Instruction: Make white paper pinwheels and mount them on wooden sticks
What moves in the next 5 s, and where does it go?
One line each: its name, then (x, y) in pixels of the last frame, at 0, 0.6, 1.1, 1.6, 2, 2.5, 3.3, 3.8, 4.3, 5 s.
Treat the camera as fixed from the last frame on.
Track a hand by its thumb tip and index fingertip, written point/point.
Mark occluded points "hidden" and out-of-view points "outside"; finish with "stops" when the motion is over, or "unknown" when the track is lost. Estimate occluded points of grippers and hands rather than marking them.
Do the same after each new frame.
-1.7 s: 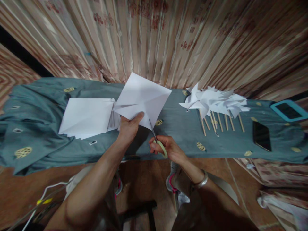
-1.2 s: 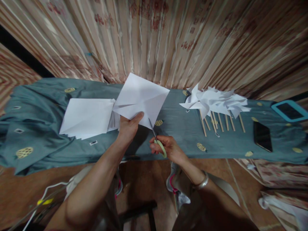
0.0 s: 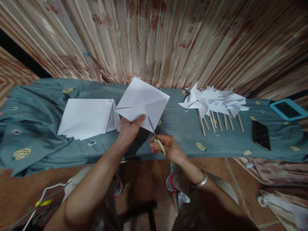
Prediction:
creased white paper square: (142, 104) (146, 106) (147, 108) (148, 109) (148, 110) (147, 109) (155, 131) (155, 114) (134, 102) (137, 105)
green-handled scissors: (155, 137) (157, 136) (158, 136) (159, 136) (159, 136) (159, 136) (185, 122) (181, 118) (164, 136) (157, 141)
left hand: (146, 115)/(142, 113) (148, 118)/(144, 115) (150, 120)/(145, 117) (150, 121)/(146, 117) (150, 122)/(146, 116) (150, 121)/(145, 116) (152, 137)/(148, 126) (143, 118)/(152, 116) (135, 109)/(133, 107) (139, 111)/(136, 108)
right hand: (148, 145)/(150, 145) (148, 143)/(150, 143) (148, 142)/(151, 143) (148, 142)/(151, 143) (148, 141)/(152, 144) (148, 141)/(151, 144) (178, 126)/(176, 123) (169, 121)/(173, 121) (158, 138)/(156, 141) (151, 145)/(150, 150)

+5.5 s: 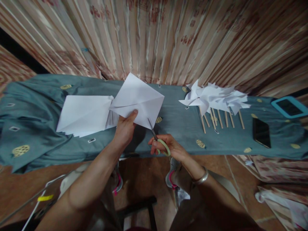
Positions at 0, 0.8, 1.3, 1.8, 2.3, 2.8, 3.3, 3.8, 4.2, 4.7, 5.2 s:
creased white paper square: (136, 102) (136, 102) (140, 105) (143, 106) (142, 107) (143, 107) (144, 107) (145, 108) (146, 109) (140, 106) (149, 121)
green-handled scissors: (156, 138) (155, 138) (156, 137) (156, 136) (156, 136) (156, 135) (157, 135) (157, 135) (158, 135) (157, 135) (185, 118)
right hand: (150, 143)/(150, 147) (149, 145)/(151, 147) (149, 144)/(150, 145) (149, 143)/(150, 144) (149, 142)/(150, 144) (148, 142)/(150, 144) (148, 141)/(151, 143) (148, 140)/(152, 145) (148, 140)/(154, 146) (152, 140)/(152, 145) (178, 122)/(175, 120)

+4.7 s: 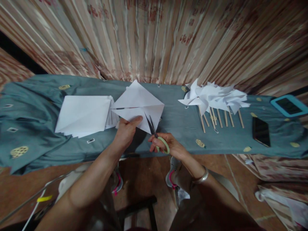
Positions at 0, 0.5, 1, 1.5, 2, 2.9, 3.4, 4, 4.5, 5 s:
creased white paper square: (139, 107) (148, 121) (158, 114) (147, 109) (141, 100) stops
green-handled scissors: (156, 135) (184, 117) (182, 115) (171, 126) (154, 140) (153, 138) stops
left hand: (144, 117)/(141, 114) (144, 129)/(143, 122) (137, 110)/(150, 111) (140, 111)/(141, 105) (132, 104)/(134, 99) (134, 105)/(135, 98) (134, 106)/(136, 101) (133, 106)/(135, 101) (134, 105)/(134, 103) (142, 113)/(137, 104)
right hand: (151, 140)/(151, 145) (177, 122)/(174, 120) (172, 118)/(173, 117) (165, 125)/(160, 128) (151, 141)/(145, 147) (146, 139)/(145, 146) (146, 139)/(145, 146) (145, 140)/(145, 143) stops

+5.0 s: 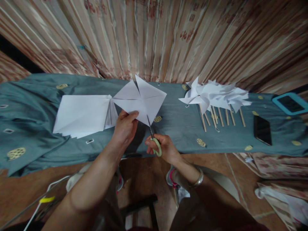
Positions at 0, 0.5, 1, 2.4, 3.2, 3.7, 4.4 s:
creased white paper square: (141, 99) (145, 102) (148, 104) (150, 106) (149, 108) (152, 108) (161, 121)
green-handled scissors: (153, 137) (155, 136) (157, 134) (158, 132) (160, 133) (171, 149) (190, 124)
left hand: (142, 112)/(136, 103) (147, 116)/(141, 108) (148, 118)/(143, 114) (150, 122)/(145, 117) (149, 122)/(145, 117) (149, 120)/(144, 110) (169, 144)/(167, 145)
right hand: (143, 141)/(147, 145) (146, 139)/(148, 143) (147, 138)/(149, 142) (149, 136)/(154, 145) (152, 139)/(155, 142) (167, 155)/(162, 152) (191, 128)/(194, 125)

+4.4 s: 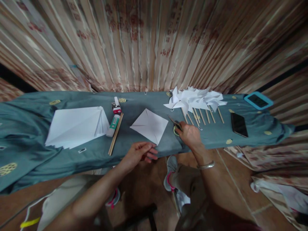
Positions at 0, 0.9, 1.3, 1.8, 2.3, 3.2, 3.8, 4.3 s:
green and white glue stick: (114, 124) (116, 123) (139, 133) (162, 112) (152, 112) (151, 116) stops
white glue stick cap: (110, 133) (128, 140) (137, 143) hidden hidden hidden hidden hidden
left hand: (155, 145)/(155, 146) (121, 130)/(119, 120) (143, 141)/(144, 138) (142, 134)/(148, 130) (151, 135)/(153, 129) (151, 135)/(153, 129) (152, 136)/(152, 130) (152, 136)/(151, 132)
right hand: (178, 129)/(180, 127) (150, 127)/(150, 124) (143, 131)/(142, 131) (162, 114)/(163, 114) (152, 117)/(152, 115) (150, 123)/(152, 122) (151, 124)/(150, 119) (150, 125)/(149, 121)

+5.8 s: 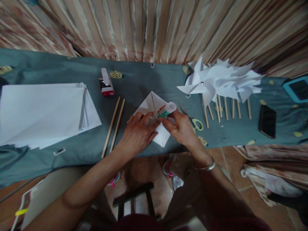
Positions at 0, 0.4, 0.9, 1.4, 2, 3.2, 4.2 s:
green and white glue stick: (166, 110) (167, 110) (164, 109) (169, 106) (165, 111) (164, 110) (146, 124)
white glue stick cap: hidden hidden hidden hidden hidden (137, 125) (132, 130)
left hand: (156, 132)/(158, 123) (156, 132)/(159, 123) (156, 132)/(159, 123) (156, 133)/(158, 124) (155, 133)/(160, 124) (148, 127)/(144, 119) (141, 133)/(141, 122)
right hand: (161, 118)/(161, 113) (162, 119)/(162, 113) (159, 117)/(160, 111) (160, 114)/(162, 110) (160, 119)/(162, 116) (163, 112)/(159, 108) (143, 125)/(144, 123)

